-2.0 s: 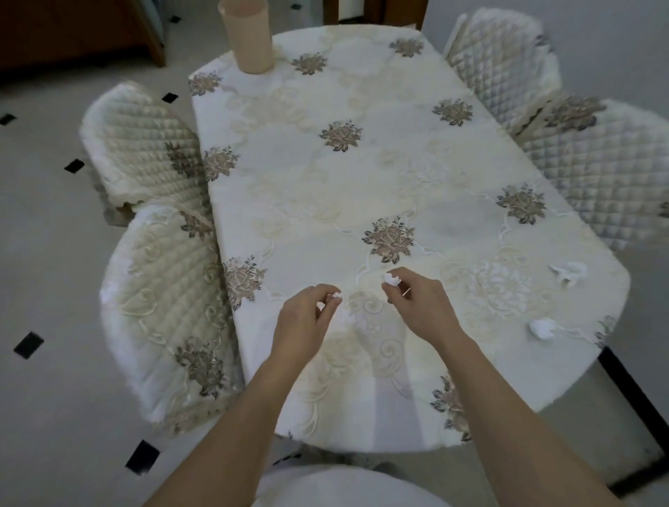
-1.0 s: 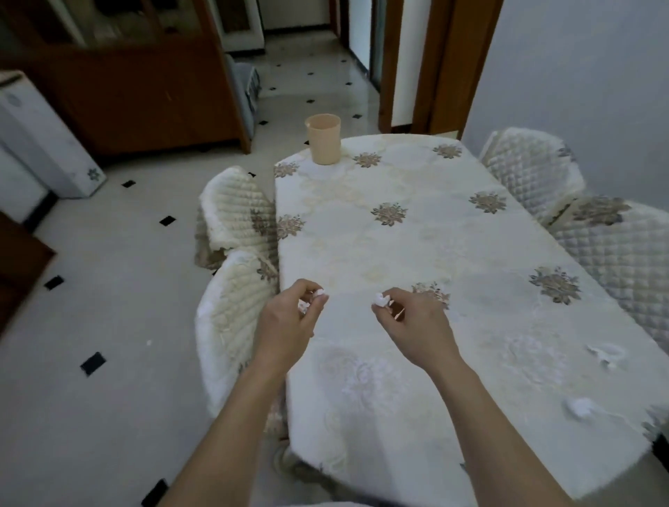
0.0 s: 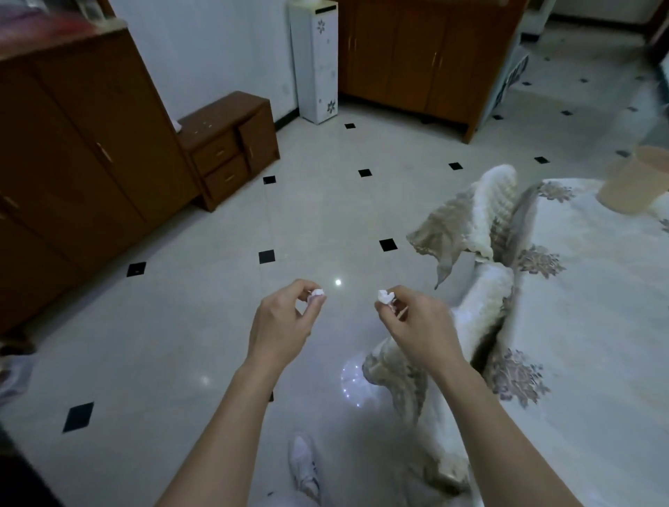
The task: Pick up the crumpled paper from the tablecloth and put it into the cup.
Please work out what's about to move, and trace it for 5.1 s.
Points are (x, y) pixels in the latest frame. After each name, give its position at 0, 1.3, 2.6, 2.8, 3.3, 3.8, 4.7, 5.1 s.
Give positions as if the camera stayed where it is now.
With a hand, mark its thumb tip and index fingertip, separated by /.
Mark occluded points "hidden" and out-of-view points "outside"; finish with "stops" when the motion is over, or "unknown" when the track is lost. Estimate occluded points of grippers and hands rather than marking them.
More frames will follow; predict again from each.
small crumpled white paper: (317, 294) (370, 111) (469, 57) (498, 59) (587, 56) outside outside outside
small crumpled white paper: (386, 297) (402, 121) (488, 72) (516, 74) (607, 71) outside outside outside
left hand: (320, 294)/(319, 296) (372, 111)/(371, 115) (470, 56)/(468, 59) (499, 57)/(497, 62) (589, 54)/(585, 59) outside outside outside
right hand: (382, 298)/(390, 318) (400, 120)/(403, 133) (487, 71)/(483, 78) (516, 73)/(510, 81) (608, 68)/(598, 77) outside outside outside

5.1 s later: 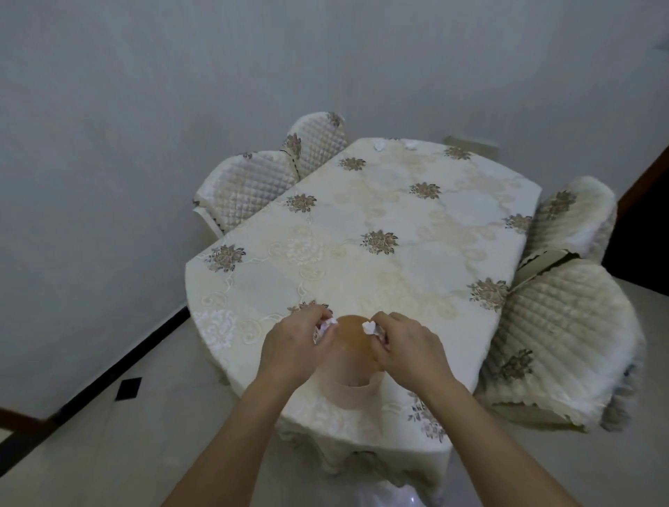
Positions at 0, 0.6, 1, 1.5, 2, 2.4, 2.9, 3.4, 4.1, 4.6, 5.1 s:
left hand: (332, 324)/(329, 322) (345, 347)/(333, 325) (337, 326)/(327, 300) (369, 273)/(356, 243) (510, 310)/(500, 273) outside outside outside outside outside outside
right hand: (374, 332)/(378, 332) (362, 352)/(370, 333) (362, 334)/(367, 309) (401, 279)/(407, 249) (566, 349)/(583, 324) outside outside outside outside outside outside

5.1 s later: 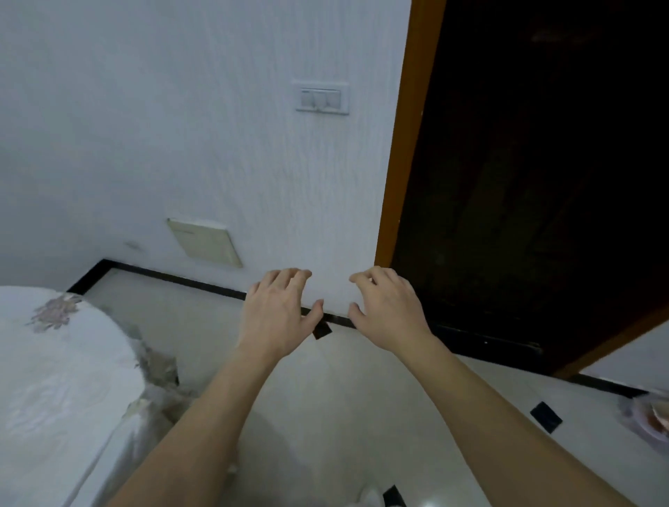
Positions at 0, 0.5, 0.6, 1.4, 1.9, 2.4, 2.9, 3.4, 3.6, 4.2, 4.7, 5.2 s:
left hand: (318, 302)/(304, 281) (225, 270)/(207, 259) (206, 265)/(189, 257) (93, 205)/(77, 202) (43, 171)/(28, 176) outside outside outside outside outside outside outside
right hand: (351, 301)/(353, 277) (271, 259)/(267, 248) (250, 254)/(247, 243) (138, 202)/(138, 197) (83, 170)/(80, 168) (21, 174)/(15, 172) outside outside outside outside outside outside

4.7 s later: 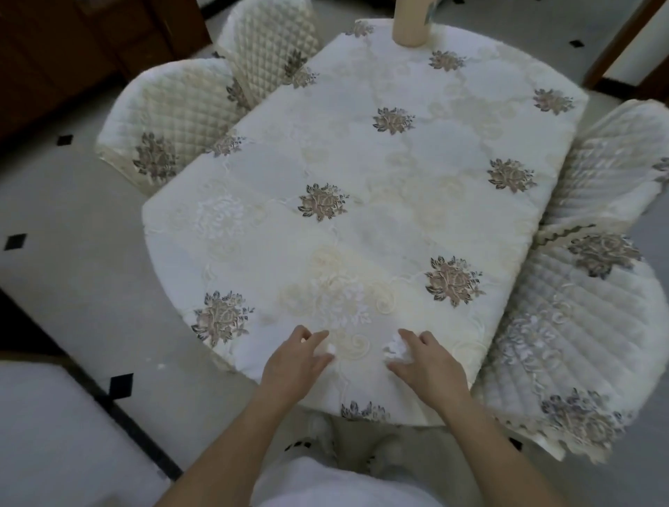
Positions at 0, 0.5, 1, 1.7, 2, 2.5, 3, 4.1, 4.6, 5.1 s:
crumpled white paper wad: (326, 347) (334, 352) (334, 347) (326, 295) (310, 280) (174, 372) (6, 449) outside outside outside
crumpled white paper wad: (397, 348) (393, 353) (391, 352) (412, 292) (394, 269) (255, 314) (84, 361) outside outside outside
left hand: (330, 354)/(326, 331) (342, 364)/(328, 349) (331, 356)/(325, 347) (337, 298)/(333, 291) (322, 283)/(318, 279) (180, 376)/(177, 369) outside/(6, 449) outside outside outside
right hand: (389, 360)/(401, 330) (380, 363)/(399, 340) (386, 355)/(400, 352) (396, 297)/(402, 299) (380, 279)/(385, 287) (242, 329)/(252, 335) (72, 380)/(101, 383) outside outside outside

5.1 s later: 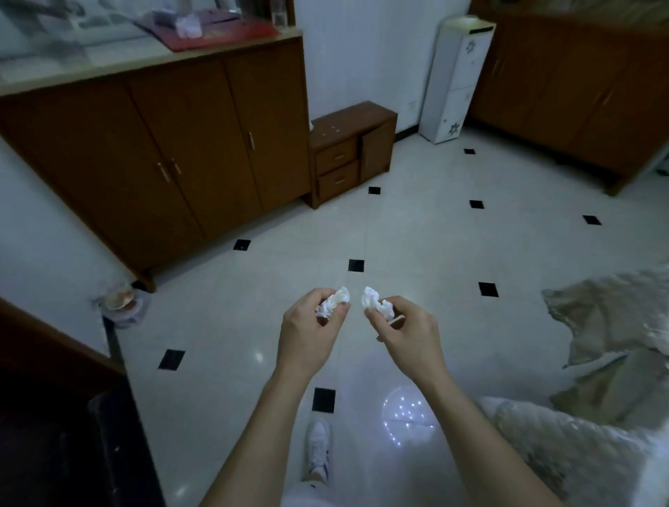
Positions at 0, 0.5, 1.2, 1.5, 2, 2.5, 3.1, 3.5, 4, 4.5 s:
crumpled white paper wad: (333, 302) (370, 202) (529, 151) (575, 140) (634, 119) outside outside outside outside outside
crumpled white paper wad: (377, 303) (406, 204) (575, 164) (612, 158) (666, 140) outside outside outside outside outside
left hand: (345, 302)/(340, 303) (377, 203)/(375, 204) (540, 150)/(532, 157) (586, 140)/(578, 146) (644, 119)/(638, 123) outside outside outside outside outside
right hand: (369, 309)/(378, 322) (398, 204)/(404, 219) (570, 158)/(566, 182) (607, 155)/(603, 171) (660, 138)/(656, 151) outside outside outside outside outside

